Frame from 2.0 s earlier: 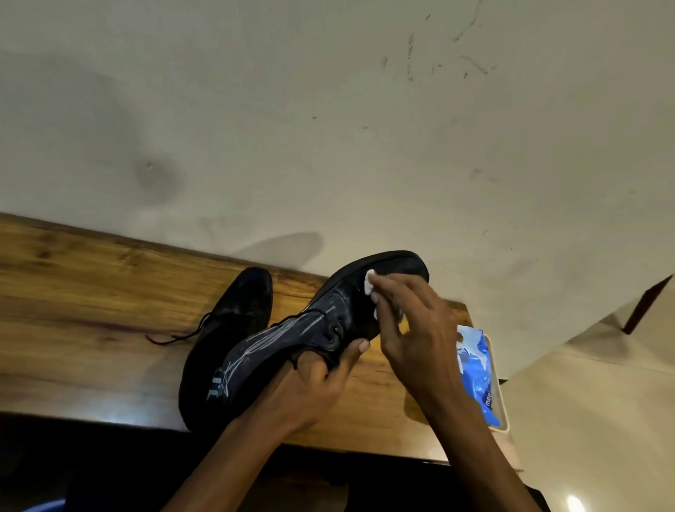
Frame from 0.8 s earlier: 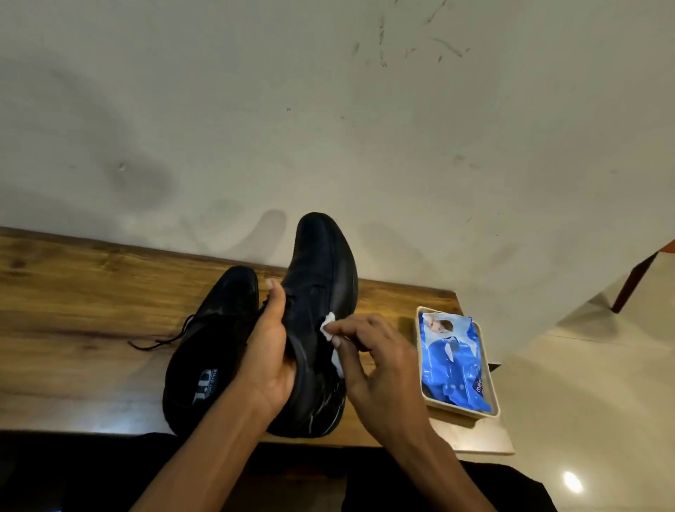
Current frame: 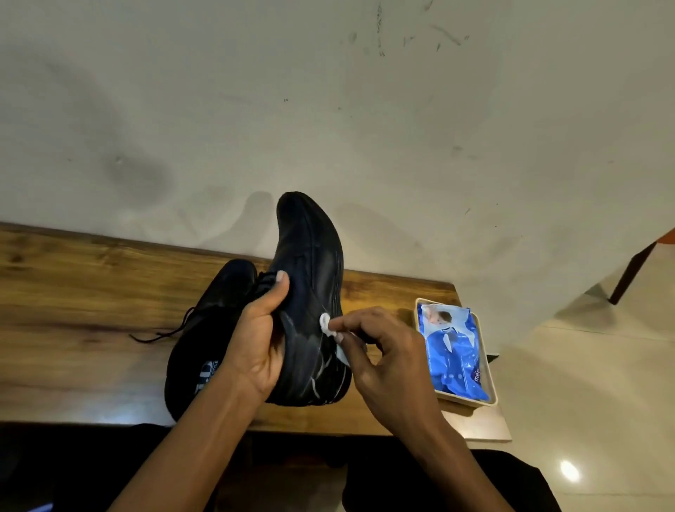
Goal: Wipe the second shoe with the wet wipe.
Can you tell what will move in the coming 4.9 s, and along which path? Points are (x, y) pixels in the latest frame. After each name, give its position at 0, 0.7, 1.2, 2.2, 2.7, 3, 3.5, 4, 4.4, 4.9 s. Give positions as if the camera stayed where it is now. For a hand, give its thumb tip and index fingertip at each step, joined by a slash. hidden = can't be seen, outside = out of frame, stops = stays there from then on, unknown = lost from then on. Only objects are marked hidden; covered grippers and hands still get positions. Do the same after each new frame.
black leather lace-up shoe: (308, 301) (318, 289) (312, 310) (322, 324) (331, 308) (331, 316) (338, 328) (303, 294) (302, 291) (327, 310)
white wet wipe: (329, 327) (308, 296) (320, 326) (348, 347) (346, 360) (350, 357) (348, 308) (345, 312) (341, 310) (332, 287)
left hand: (291, 274)/(320, 285) (291, 280)/(330, 288) (275, 276)/(320, 289) (318, 294)/(329, 301) (342, 308)/(327, 331) (342, 337)/(341, 326) (336, 313)/(347, 300) (341, 315)/(311, 278) (345, 341)/(302, 273) (340, 358)/(311, 285)
right hand: (341, 333)/(334, 322) (329, 300)/(319, 285) (336, 333)/(328, 319) (356, 347)/(349, 339) (344, 347)/(338, 338) (346, 342)/(341, 333) (361, 309)/(346, 300) (360, 315)/(348, 305) (353, 312)/(342, 303) (346, 284)/(331, 283)

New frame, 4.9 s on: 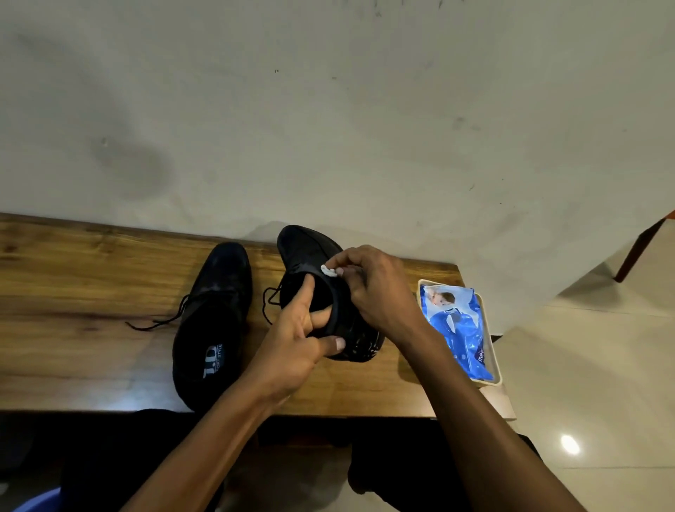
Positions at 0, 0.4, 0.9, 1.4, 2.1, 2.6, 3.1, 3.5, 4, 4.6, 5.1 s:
black leather lace-up shoe: (325, 293) (328, 291) (331, 301) (333, 309) (328, 317) (316, 301) (311, 294) (320, 273) (313, 285) (309, 289) (314, 300)
white wet wipe: (329, 270) (345, 307) (356, 302) (352, 291) (346, 296) (338, 319) (330, 301) (315, 295) (332, 281) (339, 282) (358, 260)
left hand: (339, 342)/(308, 269) (333, 332)/(310, 266) (316, 337)/(306, 267) (321, 337)/(311, 270) (327, 340)/(318, 284) (335, 329)/(331, 275) (326, 307)/(325, 266) (311, 279)/(326, 273) (303, 263)/(328, 260) (284, 262)/(290, 252) (297, 269)/(296, 260)
right hand: (344, 267)/(328, 266) (368, 303)/(351, 299) (373, 301)/(356, 300) (369, 288)/(346, 289) (348, 289)/(336, 272) (340, 315)/(331, 295) (334, 299)/(327, 272) (321, 301)/(314, 277) (334, 277)/(333, 253) (348, 284)/(349, 259) (345, 249)/(344, 226)

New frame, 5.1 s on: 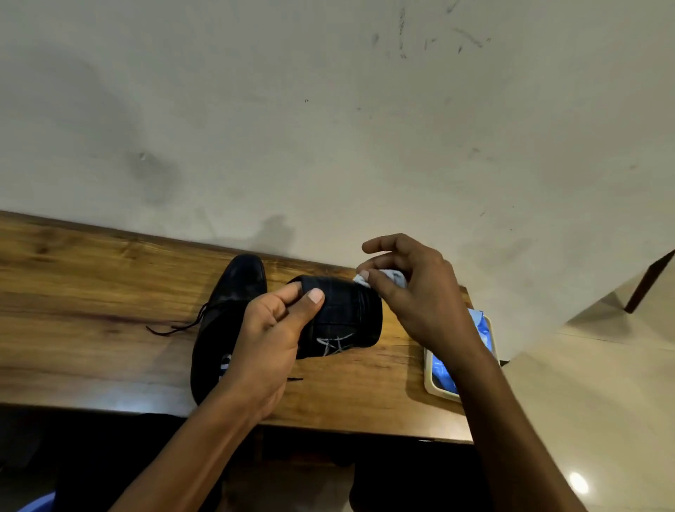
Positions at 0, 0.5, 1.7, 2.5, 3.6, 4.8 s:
black leather lace-up shoe: (335, 315) (342, 310) (320, 293) (299, 273) (305, 288) (265, 284)
white wet wipe: (378, 279) (378, 294) (345, 270) (283, 295) (312, 253) (268, 266)
left hand: (322, 285)/(319, 276) (317, 281)/(337, 278) (299, 262)/(323, 264) (271, 250)/(300, 279) (326, 277)/(326, 317) (249, 257)/(275, 258)
right hand: (366, 268)/(366, 247) (383, 292)/(384, 269) (348, 271)/(355, 247) (290, 299)/(292, 272) (316, 248)/(310, 210) (279, 268)/(279, 251)

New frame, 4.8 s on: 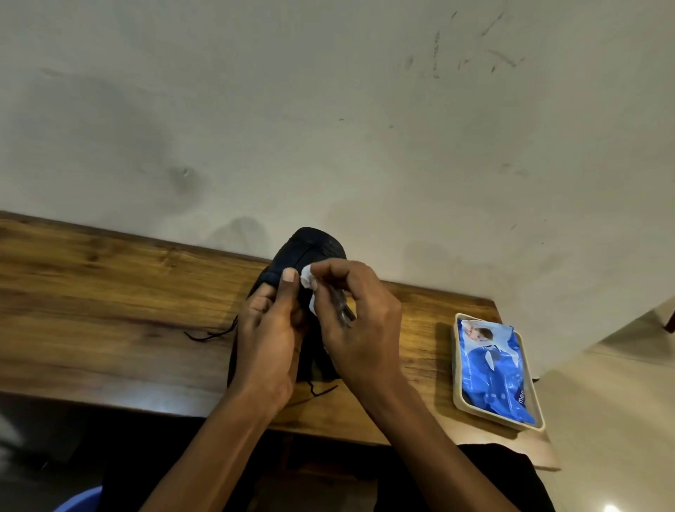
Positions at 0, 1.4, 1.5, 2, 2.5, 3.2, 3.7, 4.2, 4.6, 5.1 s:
black leather lace-up shoe: (306, 296) (322, 299) (320, 299) (326, 318) (322, 324) (327, 326) (321, 324) (319, 322) (324, 321) (330, 323)
white wet wipe: (309, 279) (331, 245) (339, 252) (330, 258) (342, 317) (326, 278) (342, 319) (338, 327) (337, 286) (340, 287)
left hand: (292, 270)/(315, 271) (296, 265)/(315, 268) (289, 262)/(308, 264) (284, 269)/(311, 269) (282, 275)/(299, 279) (299, 268)/(314, 273) (286, 272)/(307, 277) (308, 285)/(304, 278) (315, 291)/(314, 280) (315, 293)/(315, 276)
right hand: (319, 281)/(319, 265) (347, 247)/(340, 232) (354, 259)/(350, 244) (346, 262)/(342, 247) (352, 322)/(342, 311) (347, 283)/(335, 269) (351, 321)/(344, 306) (345, 334)/(339, 315) (346, 293)/(340, 274) (349, 294)/(345, 276)

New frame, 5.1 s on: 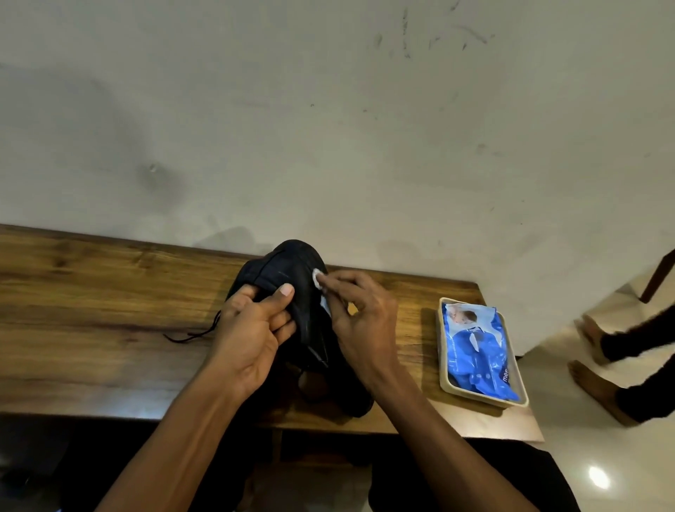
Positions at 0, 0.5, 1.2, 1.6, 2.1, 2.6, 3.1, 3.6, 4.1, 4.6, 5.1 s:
black leather lace-up shoe: (310, 317) (312, 317) (305, 314) (305, 313) (296, 317) (303, 319) (303, 322) (308, 318) (314, 297) (321, 294) (308, 289)
white wet wipe: (319, 280) (325, 292) (312, 297) (308, 283) (291, 306) (331, 357) (335, 334) (346, 316) (352, 291) (375, 294) (359, 271)
left hand: (292, 287)/(292, 269) (298, 285)/(299, 270) (294, 280)/(295, 271) (300, 277)/(301, 273) (289, 274)/(288, 274) (280, 277)/(274, 277) (286, 272)/(291, 293) (337, 326)/(314, 343) (349, 332)/(325, 359) (358, 333)/(342, 371) (354, 330)/(346, 348)
right hand: (328, 286)/(323, 268) (335, 299)/(326, 281) (323, 306)/(316, 288) (321, 297)/(311, 277) (308, 307)/(298, 297) (342, 360)/(329, 353) (347, 330)/(337, 316) (359, 318)/(351, 302) (372, 296)/(358, 281) (395, 304)/(378, 286) (374, 297)/(353, 273)

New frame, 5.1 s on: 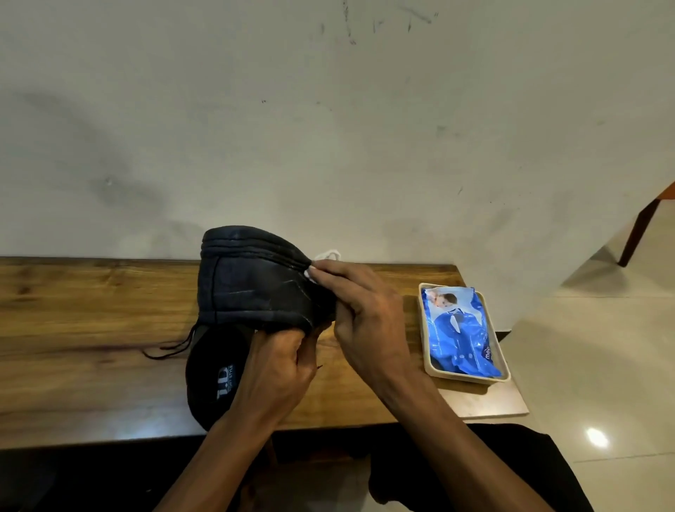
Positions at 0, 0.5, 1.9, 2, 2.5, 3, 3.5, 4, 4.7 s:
black leather lace-up shoe: (272, 287) (272, 283) (290, 287) (286, 286) (282, 287) (302, 283) (319, 293) (317, 301) (320, 287)
white wet wipe: (323, 263) (329, 264) (387, 259) (388, 266) (389, 270) (403, 253) (381, 239) (333, 265) (352, 280)
left hand: (322, 323)/(318, 342) (320, 316)/(316, 340) (304, 284)/(292, 328) (300, 279)/(296, 317) (288, 278)/(302, 297) (276, 270)/(290, 270) (305, 280)/(324, 274) (297, 279)/(326, 276) (269, 274)/(309, 270)
right hand: (340, 287)/(317, 266) (348, 302)/(324, 271) (401, 283)/(387, 253) (403, 276)/(393, 253) (397, 276)/(396, 251) (408, 256)/(416, 231) (388, 248)/(384, 237) (346, 274)/(338, 261) (356, 295)/(351, 278)

